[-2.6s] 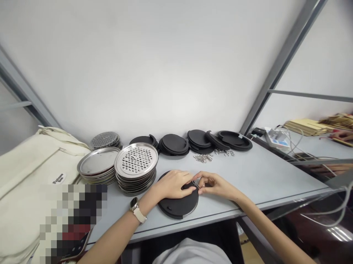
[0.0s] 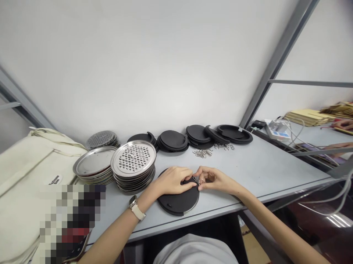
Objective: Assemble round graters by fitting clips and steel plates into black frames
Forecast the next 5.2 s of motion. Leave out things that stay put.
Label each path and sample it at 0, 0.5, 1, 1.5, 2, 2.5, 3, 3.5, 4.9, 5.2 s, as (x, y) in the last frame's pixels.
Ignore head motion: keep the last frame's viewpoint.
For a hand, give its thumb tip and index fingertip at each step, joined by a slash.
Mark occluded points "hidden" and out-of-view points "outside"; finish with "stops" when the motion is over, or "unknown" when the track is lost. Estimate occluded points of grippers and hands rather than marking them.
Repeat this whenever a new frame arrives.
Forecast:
right hand: (199, 189)/(196, 179) (199, 185)/(196, 179) (199, 181)/(196, 179) (199, 188)/(196, 179) (199, 185)/(193, 179) (200, 182)/(193, 179) (200, 188)/(197, 179) stops

